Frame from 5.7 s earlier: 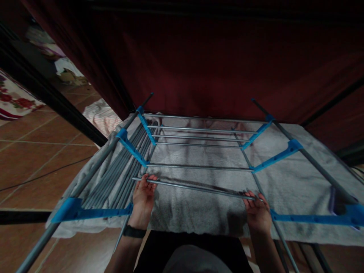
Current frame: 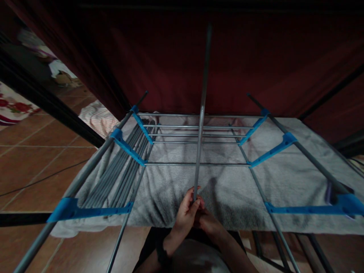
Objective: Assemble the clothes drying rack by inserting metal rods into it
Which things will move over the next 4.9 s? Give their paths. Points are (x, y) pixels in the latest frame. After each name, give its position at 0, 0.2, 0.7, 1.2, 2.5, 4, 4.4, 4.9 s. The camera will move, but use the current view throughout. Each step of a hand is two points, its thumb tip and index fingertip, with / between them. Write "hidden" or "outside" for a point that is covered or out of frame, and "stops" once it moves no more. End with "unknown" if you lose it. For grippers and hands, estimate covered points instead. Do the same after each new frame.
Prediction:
gray metal rod: (201, 130) (206, 131) (236, 150) (225, 157) (205, 184) (196, 183) stops
left hand: (200, 199)/(199, 189) (197, 197)/(197, 188) (180, 192)/(182, 187) (169, 190)/(174, 184) (160, 194)/(170, 189) (143, 181)/(142, 177) (139, 180)/(134, 178) (139, 179)/(133, 177)
right hand: (187, 210)/(184, 210) (188, 210)/(187, 213) (209, 193)/(206, 192) (217, 189)/(215, 188) (230, 184)/(229, 182) (245, 185)/(245, 187) unknown

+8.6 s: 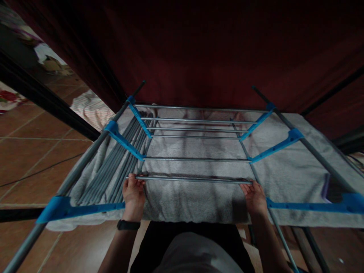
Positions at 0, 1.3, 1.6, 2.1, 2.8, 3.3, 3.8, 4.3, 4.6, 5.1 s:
left hand: (132, 172)/(134, 177) (152, 170)/(150, 173) (152, 170)/(150, 174) (152, 170)/(149, 176) (156, 173)/(154, 173) (156, 172)/(153, 176) (156, 171)/(155, 174) stops

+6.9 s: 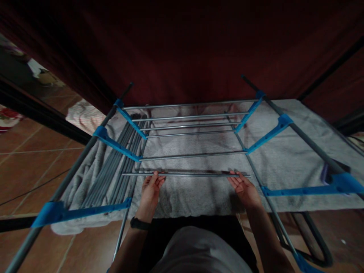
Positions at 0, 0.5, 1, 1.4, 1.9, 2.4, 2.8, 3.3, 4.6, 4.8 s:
gray metal rod: (187, 174) (187, 174) (188, 174) (189, 174) (189, 174) (189, 175) (190, 175) (191, 175) (195, 178) (194, 177)
left hand: (159, 172)/(155, 177) (162, 174)/(156, 176) (164, 172)/(158, 177) (165, 171)/(159, 178) (163, 172)/(159, 177) (152, 173)/(152, 173) (144, 173)/(144, 174) (145, 173)/(143, 176) (132, 171)/(134, 171) (131, 171)/(133, 172)
right hand: (239, 174)/(238, 174) (238, 173)/(237, 173) (238, 174)/(237, 173) (238, 173)/(237, 173) (242, 172)/(238, 173) (242, 172)/(238, 174) (242, 172)/(239, 173) (243, 172)/(239, 174) (250, 181)/(249, 182) (250, 181)/(248, 180)

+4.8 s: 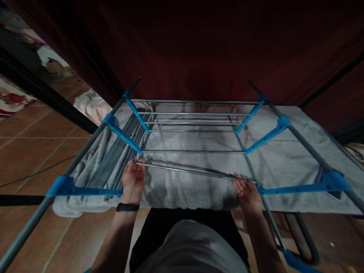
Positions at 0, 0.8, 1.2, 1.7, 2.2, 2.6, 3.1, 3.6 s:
gray metal rod: (193, 171) (188, 170) (182, 171) (187, 172) (190, 172) stops
left hand: (133, 160)/(135, 162) (166, 161)/(167, 164) (185, 169)/(182, 168) (191, 173)/(188, 172) (192, 173)/(191, 175) (192, 173)/(190, 174) (191, 173)/(189, 174) (184, 171)/(182, 173)
right hand: (247, 180)/(245, 179) (245, 178)/(244, 179) (238, 177)/(237, 176) (225, 175)/(225, 175) (219, 172)/(219, 176) (218, 173)/(217, 175) (218, 173)/(218, 176) (220, 173)/(219, 177)

